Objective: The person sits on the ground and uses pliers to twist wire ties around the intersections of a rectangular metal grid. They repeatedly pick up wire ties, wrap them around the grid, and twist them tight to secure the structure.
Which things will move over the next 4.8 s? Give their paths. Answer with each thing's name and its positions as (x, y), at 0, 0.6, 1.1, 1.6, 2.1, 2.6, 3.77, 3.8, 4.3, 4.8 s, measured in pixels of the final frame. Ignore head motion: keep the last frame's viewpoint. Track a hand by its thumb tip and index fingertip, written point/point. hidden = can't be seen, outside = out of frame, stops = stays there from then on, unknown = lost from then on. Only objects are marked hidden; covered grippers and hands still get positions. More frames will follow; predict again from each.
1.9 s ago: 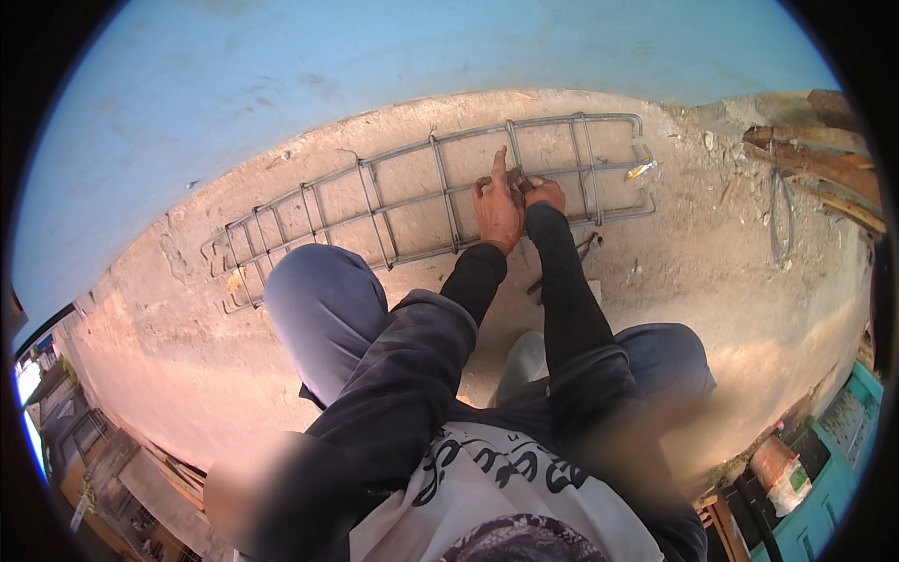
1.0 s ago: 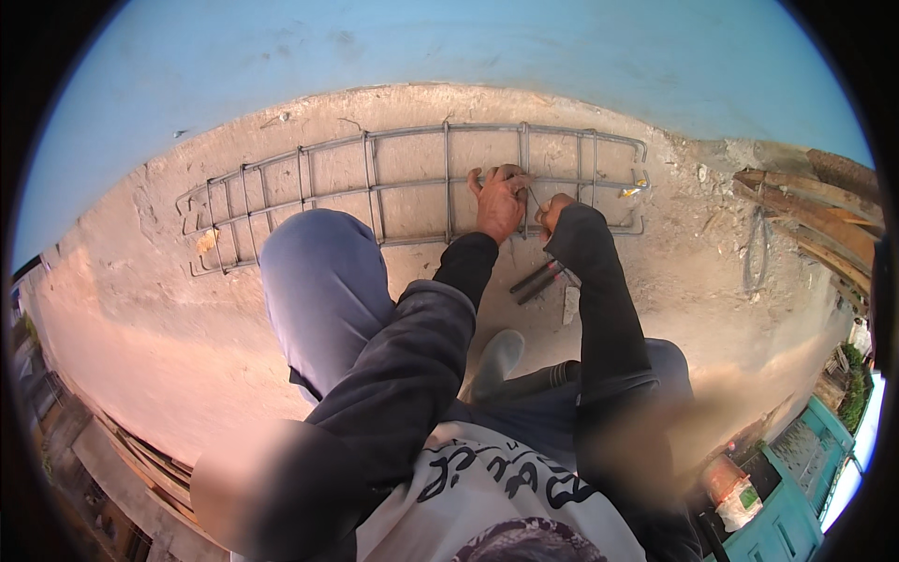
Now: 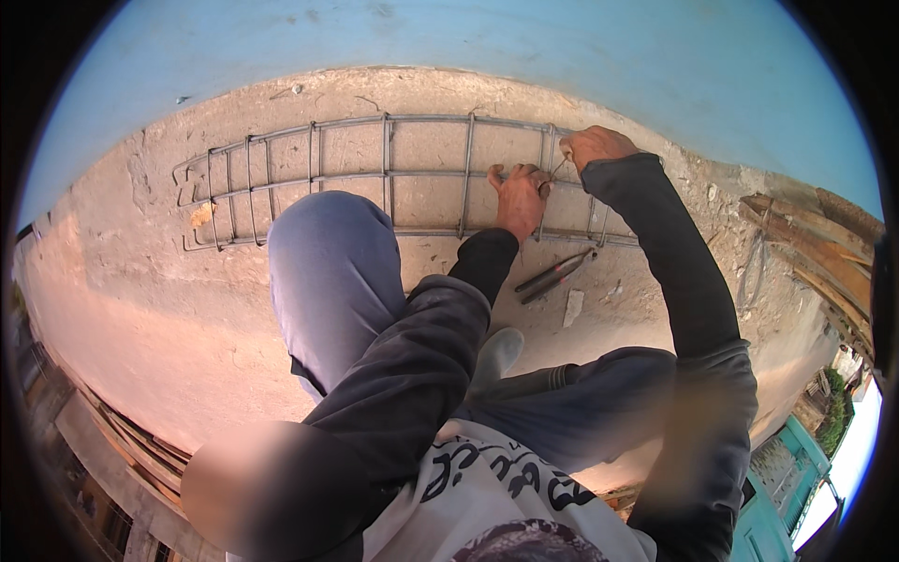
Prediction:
pliers with red-banded dark handles: (559, 271) (559, 271) (562, 269) (641, 254) (586, 175) (579, 192) (602, 203) (602, 204) (590, 213) (576, 187)
thin tie wire: (556, 167) (552, 201) (548, 198) (546, 193) (553, 196) (557, 196) (564, 189) (565, 190) (573, 190) hidden
left hand: (548, 186)/(550, 182) (546, 185)/(546, 180) (542, 190)/(549, 180) (547, 196)/(544, 187) (564, 206)/(568, 197) (564, 199)/(570, 199) (548, 179)/(585, 183) (549, 179)/(585, 182) (569, 172)/(586, 179) (569, 167)/(587, 177)
right hand: (580, 154)/(578, 155) (571, 226)/(561, 230) (551, 267)/(548, 266) (618, 264)/(617, 252) (613, 179)/(607, 174) (603, 205)/(607, 199) (632, 231)/(631, 205) (632, 231)/(631, 206) (598, 225)/(606, 247) (618, 205)/(623, 185)

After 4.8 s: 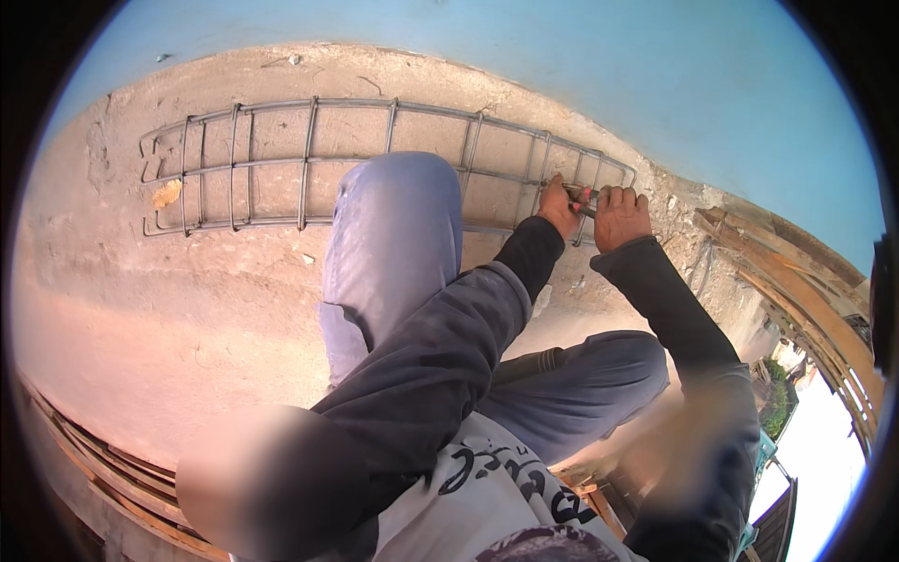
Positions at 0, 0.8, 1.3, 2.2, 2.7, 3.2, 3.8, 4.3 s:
left hand: (557, 174)/(572, 185) (553, 181)/(565, 189) (541, 171)/(557, 177) (551, 174)/(566, 195) (536, 196)/(539, 203) (544, 199)/(552, 206) stops
right hand: (603, 216)/(609, 199) (595, 237)/(598, 236) (602, 217)/(609, 214) (606, 218)/(612, 234) (615, 221)/(604, 213) (584, 222)/(593, 244) (595, 242)/(582, 229) (591, 240)/(589, 230)

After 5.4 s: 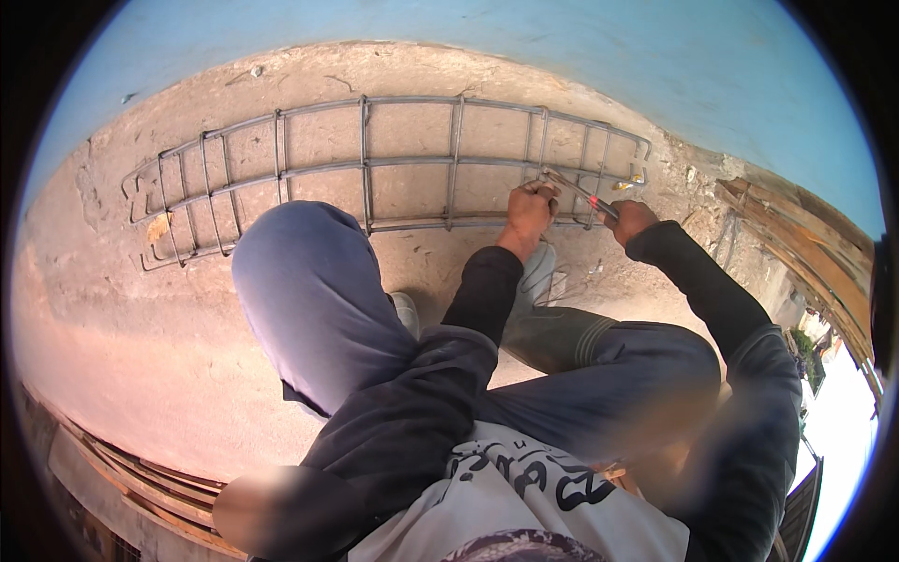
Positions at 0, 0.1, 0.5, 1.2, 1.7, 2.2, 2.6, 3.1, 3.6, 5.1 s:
rectangular steel rebar cage: (402, 162) (402, 162) (402, 162) (402, 162) (394, 157) (397, 178) (386, 172) (394, 176) (391, 176) (399, 179)
pliers with red-banded dark handles: (589, 198) (585, 200) (600, 199) (658, 218) stops
thin tie wire: (542, 180) (540, 180) (549, 181) (546, 183) (530, 165) (518, 134) (531, 127) (536, 142) (535, 136) (544, 126)
left hand: (550, 185)/(558, 194) (551, 184)/(559, 194) (553, 175)/(560, 189) (545, 164)/(541, 164) (534, 167)/(517, 162) (529, 137)/(517, 130) (538, 109)/(532, 113) (537, 147)/(534, 138) (526, 143)/(522, 130) (539, 139)/(530, 127)
right hand: (598, 219)/(613, 225) (594, 220)/(607, 239) (613, 226)/(598, 212) (611, 220)/(597, 212) (593, 202)/(583, 200) (565, 186)/(556, 188) (530, 144)/(526, 142) (532, 147)/(527, 140) (527, 135)/(542, 155) (549, 124)/(548, 125)

